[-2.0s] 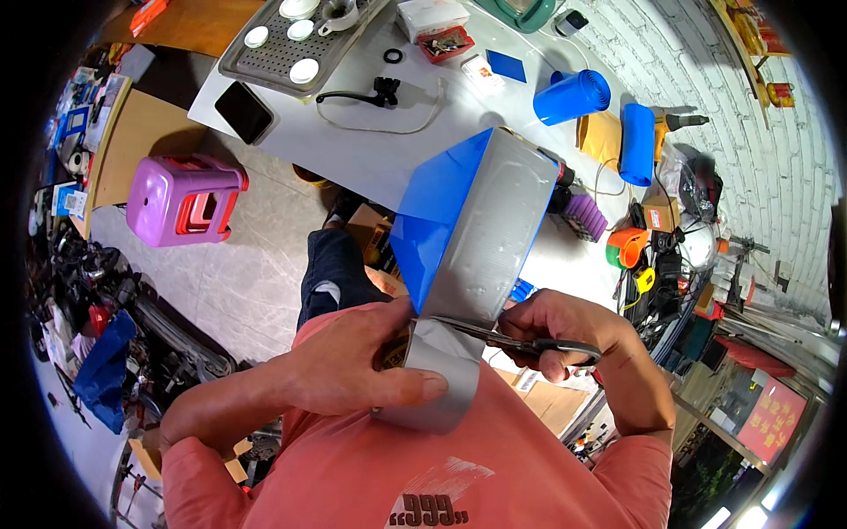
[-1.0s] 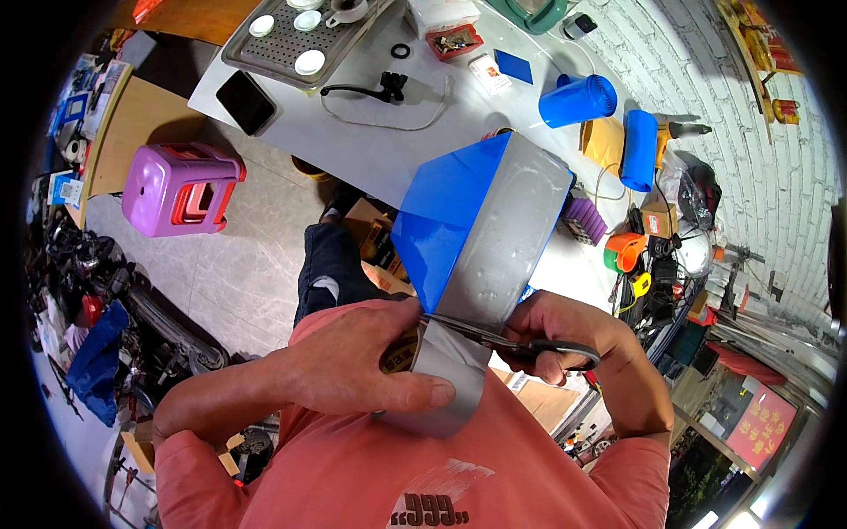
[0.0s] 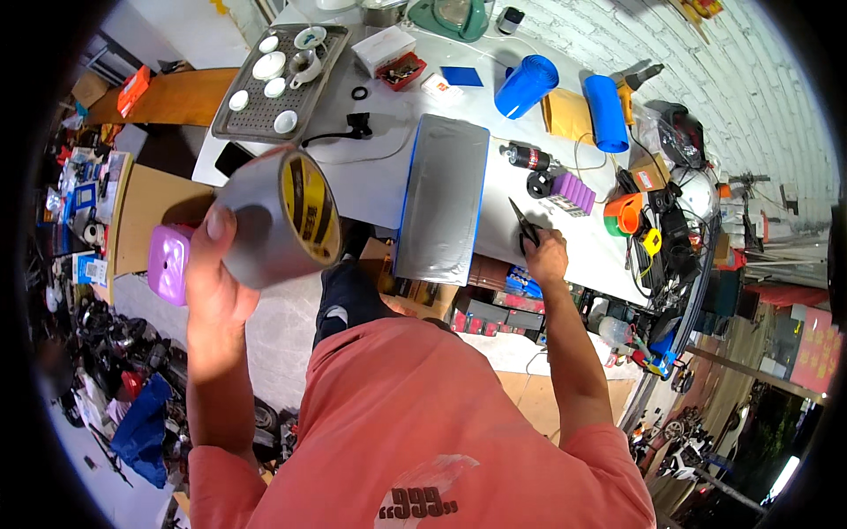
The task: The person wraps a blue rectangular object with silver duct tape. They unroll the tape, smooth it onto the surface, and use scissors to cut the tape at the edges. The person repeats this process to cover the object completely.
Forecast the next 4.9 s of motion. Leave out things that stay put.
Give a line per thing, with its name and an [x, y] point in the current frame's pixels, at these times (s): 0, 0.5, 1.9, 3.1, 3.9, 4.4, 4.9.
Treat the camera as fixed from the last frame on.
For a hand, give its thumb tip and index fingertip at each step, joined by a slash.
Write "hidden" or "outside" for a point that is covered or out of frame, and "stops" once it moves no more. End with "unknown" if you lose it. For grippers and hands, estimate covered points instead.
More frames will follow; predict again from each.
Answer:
blue rectangular battery pack with cables: [443, 200] [434, 203] [441, 217] [367, 220] [445, 143] [441, 156] [448, 151]
roll of silver duct tape: [275, 218] [360, 138] [306, 173] [299, 169] stops
left hand: [213, 206]/[266, 159] [373, 161]/[357, 105] [309, 200]/[307, 142] [444, 216]/[417, 239] [400, 188]/[430, 156] [398, 197]/[414, 156] [356, 192]/[360, 152]
right hand: [528, 237]/[538, 227] [445, 220]/[480, 209] [450, 282]/[474, 255] [415, 279]/[400, 259] [422, 207]/[485, 164] [429, 215]/[467, 173] [440, 232]/[494, 193]

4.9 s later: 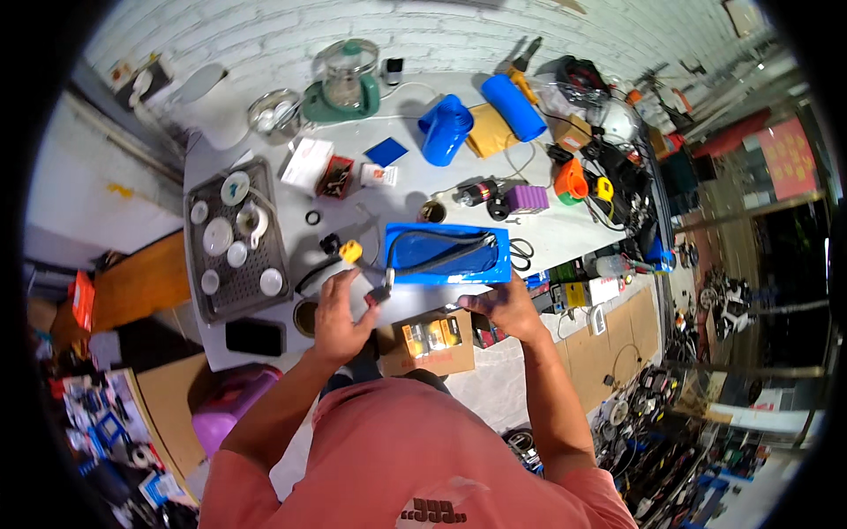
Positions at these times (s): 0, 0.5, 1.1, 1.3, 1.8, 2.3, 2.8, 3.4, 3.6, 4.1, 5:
roll of silver duct tape: [308, 317] [308, 317] [308, 317] [308, 317] [308, 317] [308, 317] [309, 314] [491, 355] [538, 372] [557, 390] [510, 361]
left hand: [374, 310]/[358, 278] [368, 327]/[365, 311] [442, 281]/[447, 264] [444, 284]/[448, 271] [429, 301]/[439, 275] [363, 339]/[362, 329] [322, 338]/[319, 328] [463, 378]/[463, 366] [511, 401]/[513, 392] [536, 407]/[545, 390] [487, 360]/[484, 358]
right hand: [461, 305]/[479, 249] [479, 364]/[491, 336] [492, 323]/[510, 286] [482, 299]/[496, 263] [462, 280]/[474, 252] [499, 273]/[542, 219] [490, 345]/[494, 326] [490, 403]/[511, 349] [525, 401]/[537, 377] [533, 414]/[547, 401] [500, 370]/[516, 357]

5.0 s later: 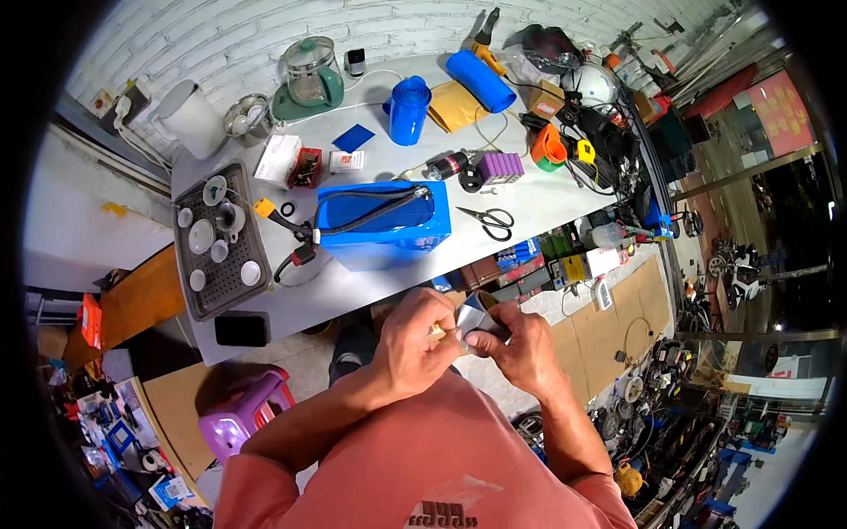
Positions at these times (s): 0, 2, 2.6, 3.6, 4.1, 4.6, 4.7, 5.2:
roll of silver duct tape: [474, 327] [457, 335] [462, 335] [479, 143] [464, 170] [488, 185] [488, 196] [487, 199]
left hand: [449, 327]/[443, 323] [414, 325]/[421, 329] [424, 323]/[414, 326] [338, 116]/[328, 136] [306, 175]/[308, 189] [321, 158]/[333, 172] [326, 171]/[339, 185] [324, 189]/[338, 199]
right hand: [469, 339]/[489, 325] [454, 376]/[456, 323] [462, 373]/[468, 315] [473, 171]/[463, 98] [451, 193]/[445, 121] [459, 195]/[464, 136] [460, 205]/[465, 149] [469, 216]/[473, 152]

